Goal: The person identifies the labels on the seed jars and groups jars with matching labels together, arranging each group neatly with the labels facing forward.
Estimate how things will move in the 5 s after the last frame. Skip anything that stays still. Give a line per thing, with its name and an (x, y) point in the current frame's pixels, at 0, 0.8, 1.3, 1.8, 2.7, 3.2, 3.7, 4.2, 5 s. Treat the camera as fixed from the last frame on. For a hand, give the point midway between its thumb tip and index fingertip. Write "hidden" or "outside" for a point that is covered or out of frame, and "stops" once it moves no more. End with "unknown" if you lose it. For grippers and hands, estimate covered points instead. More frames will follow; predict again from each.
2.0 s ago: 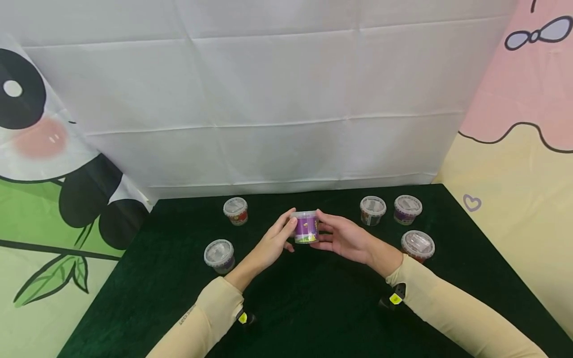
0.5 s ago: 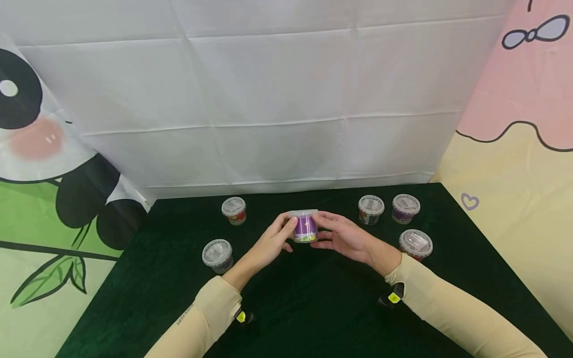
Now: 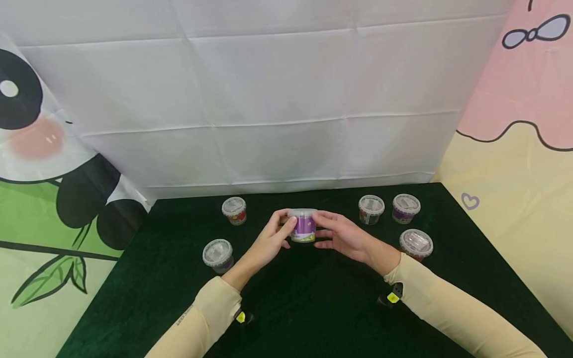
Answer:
seed jar with purple label: (303, 226) (304, 224) (305, 225) (302, 225) (301, 226) (297, 226) (288, 226) (269, 227) (261, 237)
left hand: (286, 214) (283, 212) (285, 213) (282, 212) (282, 213) (278, 212) (270, 212) (252, 214) (244, 223)
right hand: (304, 214) (306, 212) (304, 214) (304, 213) (304, 213) (300, 213) (291, 213) (273, 216) (264, 225)

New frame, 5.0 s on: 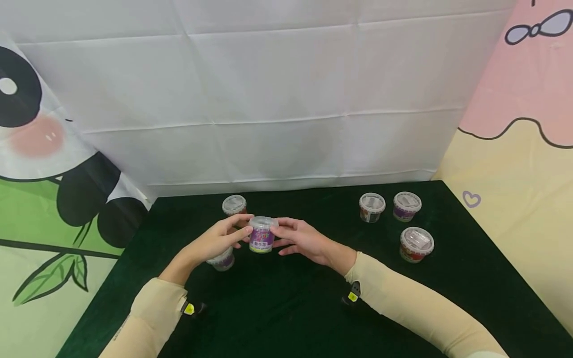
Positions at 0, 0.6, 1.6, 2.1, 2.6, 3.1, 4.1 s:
seed jar with purple label: (261, 235) (260, 240) (258, 248) stops
left hand: (244, 221) (242, 230) (240, 244) (240, 245) (241, 250) (241, 250) (257, 238)
right hand: (265, 223) (261, 228) (257, 241) (257, 241) (256, 244) (256, 245) (272, 233)

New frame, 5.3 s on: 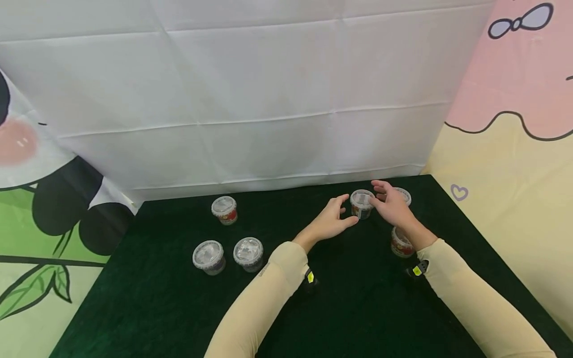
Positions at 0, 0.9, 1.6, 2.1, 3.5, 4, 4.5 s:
seed jar with red label: (362, 204) (361, 204) (360, 204) (359, 205) (327, 207) (299, 216) (291, 221)
left hand: (344, 204) (348, 205) (346, 206) (345, 206) (308, 199) (281, 206) (273, 211)
right hand: (363, 190) (359, 197) (358, 198) (358, 199) (330, 194) (304, 205) (297, 207)

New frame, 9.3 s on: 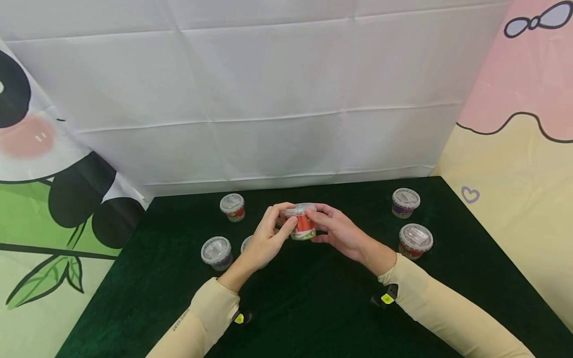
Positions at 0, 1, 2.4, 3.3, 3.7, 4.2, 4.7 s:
seed jar with red label: (301, 222) (302, 220) (295, 224) (296, 223) (294, 223) (293, 221) (288, 214)
left hand: (287, 213) (284, 209) (280, 210) (279, 209) (278, 210) (277, 206) (269, 200)

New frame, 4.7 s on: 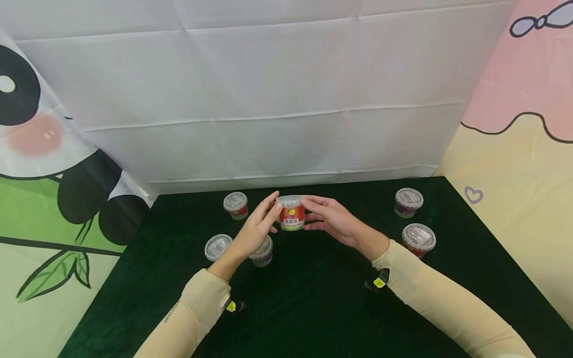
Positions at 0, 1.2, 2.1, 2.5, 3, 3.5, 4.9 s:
seed jar with red label: (291, 213) (274, 199) (269, 201) stops
left hand: (272, 199) (257, 194) (258, 203) (254, 201) (251, 200) (250, 198) (277, 205)
right hand: (294, 201) (275, 190) (269, 193) (266, 194) (265, 195) (263, 195) (291, 199)

